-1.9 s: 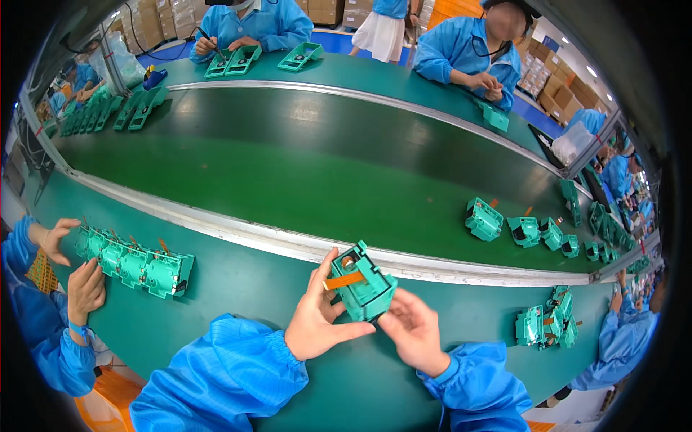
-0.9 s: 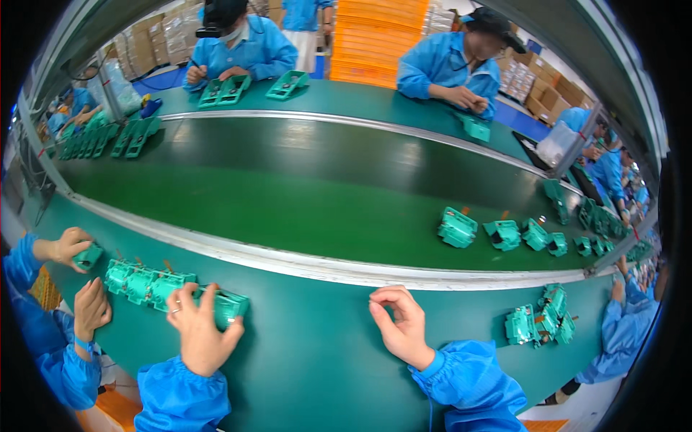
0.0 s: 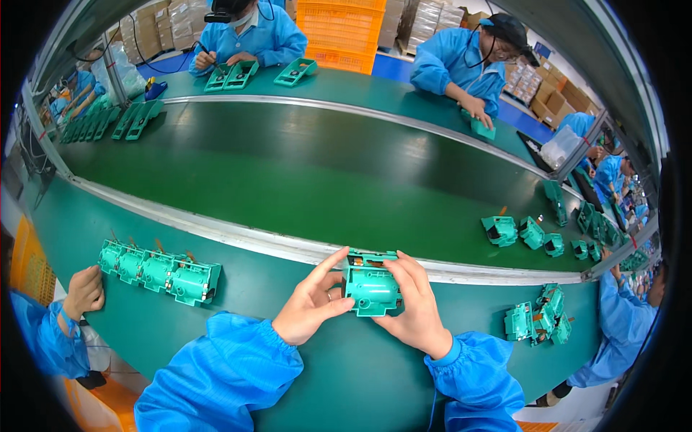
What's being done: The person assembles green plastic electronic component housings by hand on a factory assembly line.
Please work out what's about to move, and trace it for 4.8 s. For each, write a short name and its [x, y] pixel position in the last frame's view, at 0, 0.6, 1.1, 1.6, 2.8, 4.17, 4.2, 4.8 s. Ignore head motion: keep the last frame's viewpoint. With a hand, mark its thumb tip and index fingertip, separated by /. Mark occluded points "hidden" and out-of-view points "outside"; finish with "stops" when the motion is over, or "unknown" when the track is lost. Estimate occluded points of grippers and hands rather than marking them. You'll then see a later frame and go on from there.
green plastic housing with ribbon cable: [372, 286] [361, 279] [363, 286] [365, 275] [238, 293] [170, 270] stops
green plastic housing with ribbon cable: [500, 230] [500, 230] [500, 230] [500, 230] [500, 230] [367, 271] [368, 270] [375, 267]
left hand: [354, 303]/[347, 251] [340, 302]/[334, 247] [341, 306]/[337, 252] [350, 315]/[338, 249] [248, 310]/[226, 278] [344, 288]/[354, 262] [341, 285]/[353, 261] [349, 302]/[343, 247]
right hand: [376, 307]/[391, 258] [386, 298]/[389, 251] [394, 286]/[383, 262] [389, 292]/[380, 267] [376, 301]/[387, 278] [379, 300]/[403, 253] [388, 294]/[400, 253] [388, 298]/[398, 257]

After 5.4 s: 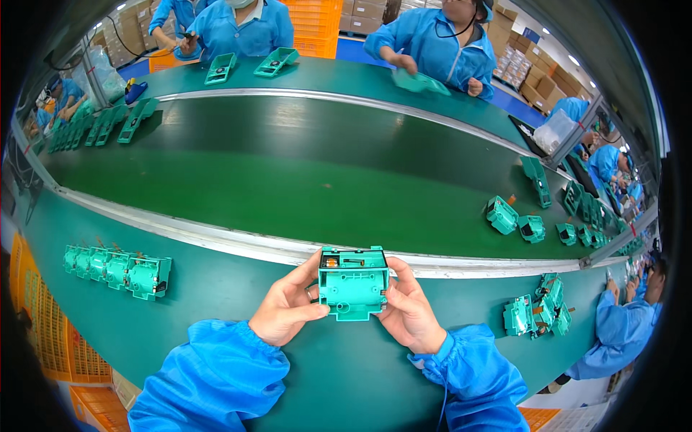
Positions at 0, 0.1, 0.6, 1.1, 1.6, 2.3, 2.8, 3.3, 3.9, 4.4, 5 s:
green plastic housing with ribbon cable: [119, 271] [119, 271] [119, 271] [119, 271] [119, 271] [119, 271] [119, 271] [119, 271] [118, 263] [121, 256] [120, 253]
green plastic housing with ribbon cable: [354, 283] [352, 284] [347, 277] [355, 289] [339, 287] [205, 302] [170, 296] [169, 294] [171, 286] [170, 285] [177, 274]
green plastic housing with ribbon cable: [99, 265] [99, 265] [99, 265] [99, 265] [99, 265] [99, 265] [99, 265] [99, 265] [105, 244] [97, 245] [103, 241]
green plastic housing with ribbon cable: [84, 261] [84, 261] [84, 261] [84, 261] [84, 261] [84, 261] [84, 261] [89, 241] [87, 231] stops
green plastic housing with ribbon cable: [71, 258] [71, 258] [71, 258] [71, 258] [71, 258] [71, 258] [87, 232] [81, 222] stops
left hand: [328, 310]/[325, 250] [329, 312]/[327, 252] [326, 312]/[321, 247] [329, 318]/[327, 258] [325, 305]/[317, 254] [66, 258]/[55, 257] [91, 227]/[84, 225] [76, 238]/[78, 238] [86, 240]/[91, 241] [104, 255]/[102, 251] [108, 268]/[94, 253]
right hand: [387, 289]/[382, 257] [389, 289]/[384, 259] [383, 305]/[382, 255] [396, 290]/[381, 256] [371, 296]/[372, 259] [243, 320]/[237, 273] [205, 320]/[194, 279] [204, 317]/[190, 282] [204, 309]/[186, 277] [203, 305]/[182, 276] [419, 217]/[448, 181]

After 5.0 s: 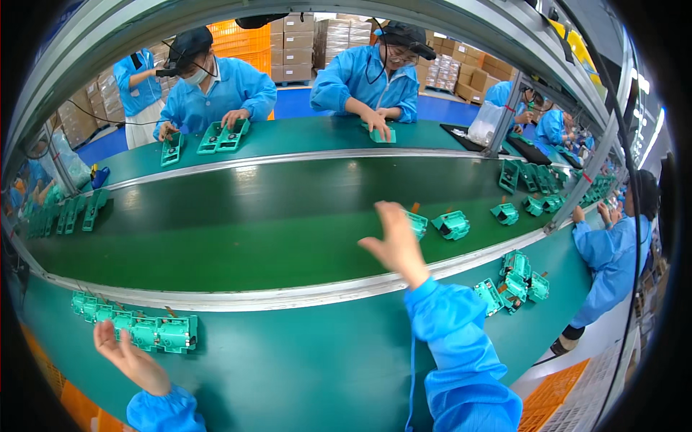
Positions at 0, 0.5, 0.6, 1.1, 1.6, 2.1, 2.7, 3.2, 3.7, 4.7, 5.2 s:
green plastic housing with ribbon cable: [413, 225] [342, 282] [328, 308] [314, 315] [311, 316] [314, 315] [308, 335] [192, 374] [103, 358] stops
green plastic housing with ribbon cable: [451, 225] [451, 225] [451, 225] [451, 225] [451, 225] [451, 225] [451, 225] [451, 225] [451, 225] [295, 323] [300, 322]
left hand: [120, 335]/[104, 325] [309, 336]/[295, 302] [308, 337]/[292, 298] [306, 344]/[289, 300] [301, 345]/[286, 300] [312, 350]/[286, 296] [269, 328]/[316, 320] [207, 396]/[177, 358] [116, 363]/[87, 346] [295, 333]/[302, 313] [285, 332]/[299, 309]
right hand: [363, 246]/[379, 209] [353, 305]/[360, 258] [343, 329]/[343, 283] [334, 342]/[339, 291] [348, 324]/[332, 300] [346, 325]/[330, 313] [330, 367]/[340, 309] [343, 352]/[350, 301] [378, 267]/[387, 229] [318, 354]/[330, 285] [327, 348]/[327, 294]

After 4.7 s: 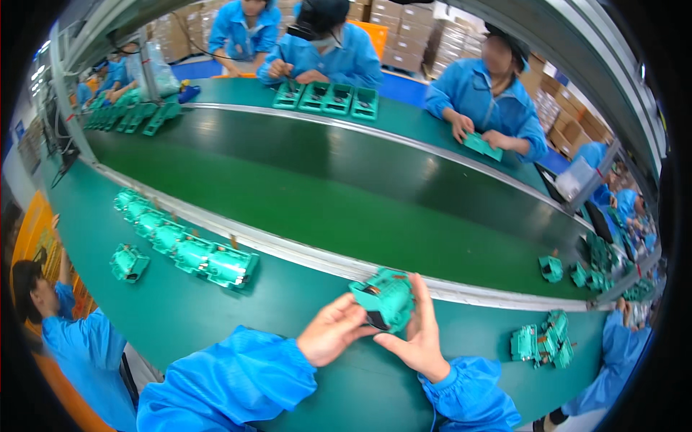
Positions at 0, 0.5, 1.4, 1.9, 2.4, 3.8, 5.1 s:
green plastic housing with ribbon cable: [384, 300] [389, 303] [392, 305] [395, 308] [386, 298] [155, 271] [146, 268]
green plastic housing with ribbon cable: [550, 268] [550, 268] [550, 268] [550, 268] [550, 268] [550, 268] [403, 296]
left hand: [362, 309]/[373, 292] [355, 306]/[373, 287] [361, 330]/[371, 287] [363, 336]/[370, 286] [360, 310]/[360, 277] [159, 292]/[149, 269] [367, 322]/[372, 294]
right hand: [374, 337]/[415, 275] [383, 335]/[411, 283] [415, 323]/[397, 295] [434, 307]/[405, 287] [408, 312]/[403, 281] [405, 310]/[401, 305] [385, 325]/[430, 272]

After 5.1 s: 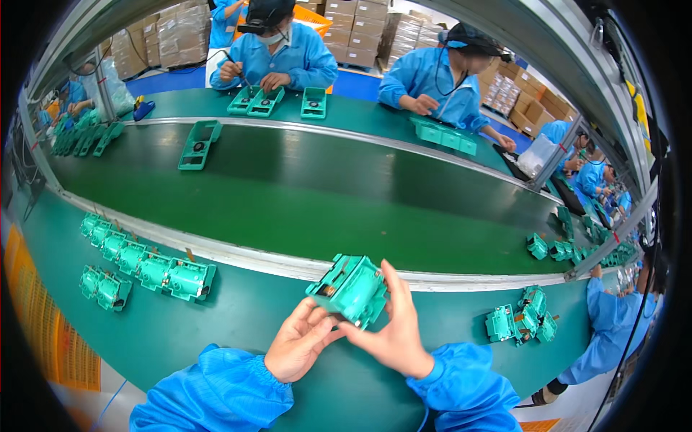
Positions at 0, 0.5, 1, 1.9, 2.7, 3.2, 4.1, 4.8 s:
green plastic housing with ribbon cable: [349, 292] [333, 306] [333, 303] [341, 307] [345, 314] [339, 313] [164, 331] [134, 303]
left hand: [329, 321]/[332, 291] [305, 310]/[320, 290] [315, 330]/[310, 281] [319, 338]/[314, 284] [321, 341]/[320, 288] [320, 327]/[318, 292] [175, 350]/[149, 312] [151, 316]/[137, 281]
right hand: [349, 321]/[389, 262] [363, 321]/[357, 283] [362, 324]/[365, 282] [373, 310]/[363, 293] [375, 302]/[363, 295] [357, 326]/[355, 299] [349, 330]/[350, 324] [461, 342]/[483, 299]

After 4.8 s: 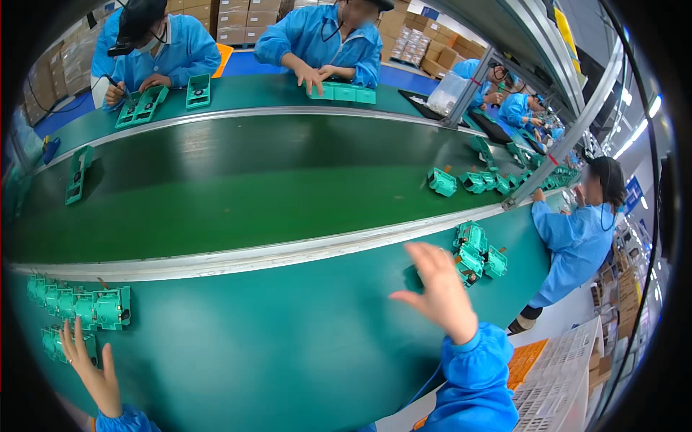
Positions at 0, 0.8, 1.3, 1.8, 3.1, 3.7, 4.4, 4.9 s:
green plastic housing with ribbon cable: [463, 270] [329, 307] [300, 273] [278, 294] [255, 302] [243, 323] [137, 361] [105, 345]
left hand: [103, 354]/[77, 323] [290, 336]/[279, 293] [249, 316]/[245, 275] [242, 337]/[229, 279] [270, 351]/[215, 285] [192, 324]/[252, 306] [161, 378]/[128, 348] [115, 368]/[90, 346]
right hand: [396, 304]/[406, 254] [332, 328]/[293, 312] [297, 294]/[290, 261] [284, 321]/[278, 272] [282, 325]/[270, 304] [284, 344]/[280, 308] [282, 323]/[278, 309] [303, 285]/[302, 264]

